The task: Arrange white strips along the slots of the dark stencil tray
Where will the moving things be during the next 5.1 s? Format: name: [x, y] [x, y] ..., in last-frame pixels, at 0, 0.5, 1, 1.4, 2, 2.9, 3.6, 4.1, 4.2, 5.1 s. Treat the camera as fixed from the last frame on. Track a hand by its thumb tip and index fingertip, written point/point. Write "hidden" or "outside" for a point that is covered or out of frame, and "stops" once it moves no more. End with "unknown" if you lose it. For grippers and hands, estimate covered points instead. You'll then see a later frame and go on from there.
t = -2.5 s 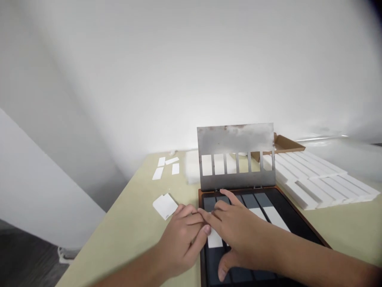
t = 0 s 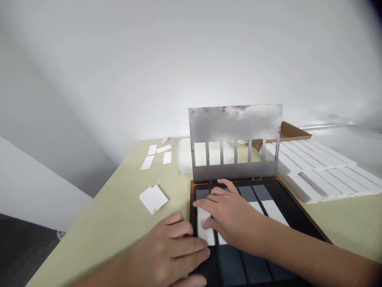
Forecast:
white strip with translucent film: [223, 229] [223, 229] [223, 229] [223, 229] [223, 229] [223, 229] [226, 221] stops
left hand: [205, 281]/[216, 258] [205, 264]/[214, 246] [202, 256]/[213, 247] [202, 256]/[212, 247] [200, 246]/[208, 243] [203, 255]/[211, 253] [201, 282]/[227, 247] [197, 277]/[227, 255] [197, 278]/[227, 256] [206, 283]/[232, 274]
right hand: [205, 222]/[196, 209] [205, 205]/[198, 196] [208, 215]/[199, 206] [212, 222]/[211, 228] [211, 222]/[212, 229] [232, 226]/[222, 220] [231, 260]/[217, 209] [232, 243]/[219, 218] [232, 243]/[220, 220] [228, 227]/[219, 214]

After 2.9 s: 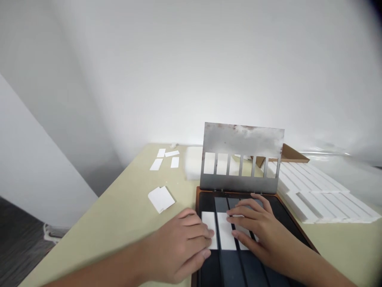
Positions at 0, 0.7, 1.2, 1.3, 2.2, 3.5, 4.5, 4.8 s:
left hand: [209, 253]/[216, 252] [202, 283]/[230, 250] [199, 277]/[230, 257] [199, 278]/[230, 258] [209, 282]/[234, 274] [215, 286]/[235, 253] [210, 283]/[241, 252] [216, 276]/[232, 241]
right hand: [235, 231]/[226, 225] [234, 261]/[223, 213] [235, 246]/[224, 223] [234, 246]/[224, 224] [231, 231]/[223, 219] [235, 229]/[223, 220] [231, 228]/[223, 222] [230, 249]/[223, 222]

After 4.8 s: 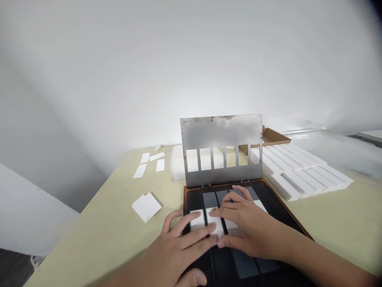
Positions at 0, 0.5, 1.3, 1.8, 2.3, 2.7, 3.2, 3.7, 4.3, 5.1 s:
left hand: [206, 277]/[220, 238] [200, 286]/[228, 257] [208, 286]/[223, 240] [207, 286]/[224, 239] [205, 280]/[224, 240] [202, 276]/[224, 241] [196, 267]/[220, 241] [195, 267]/[219, 241] [194, 266]/[219, 241] [199, 273]/[219, 242]
right hand: [220, 246]/[211, 220] [219, 227]/[211, 218] [218, 224]/[214, 209] [220, 219]/[206, 203] [221, 220]/[212, 218] [219, 219]/[210, 221] [219, 222]/[213, 225] [218, 221]/[214, 224] [219, 221]/[214, 224] [231, 204]/[234, 216]

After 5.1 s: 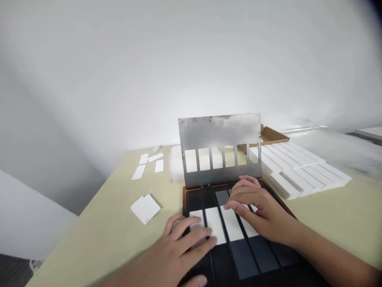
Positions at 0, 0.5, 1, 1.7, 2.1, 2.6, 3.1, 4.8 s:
left hand: [199, 275]/[218, 243] [223, 239]/[227, 223] [227, 256]/[236, 253] [226, 273]/[246, 260] [225, 273]/[252, 256] [229, 281]/[249, 263] [224, 268]/[244, 259] [227, 268]/[248, 262]
right hand: [230, 205]/[233, 216] [239, 196]/[231, 196] [240, 223]/[234, 216] [250, 274]/[228, 213] [239, 239]/[226, 209] [241, 239]/[225, 208] [240, 237]/[225, 209] [241, 240]/[229, 215]

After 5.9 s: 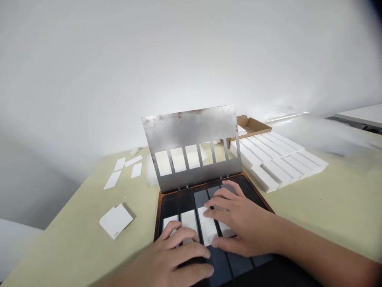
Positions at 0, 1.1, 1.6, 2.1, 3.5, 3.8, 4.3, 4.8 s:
right hand: [213, 247]/[204, 220] [213, 246]/[203, 219] [220, 284]/[203, 217] [209, 231]/[205, 219] [211, 225]/[205, 218] [213, 227]/[205, 220] [209, 231]/[204, 216] [210, 217]/[201, 194]

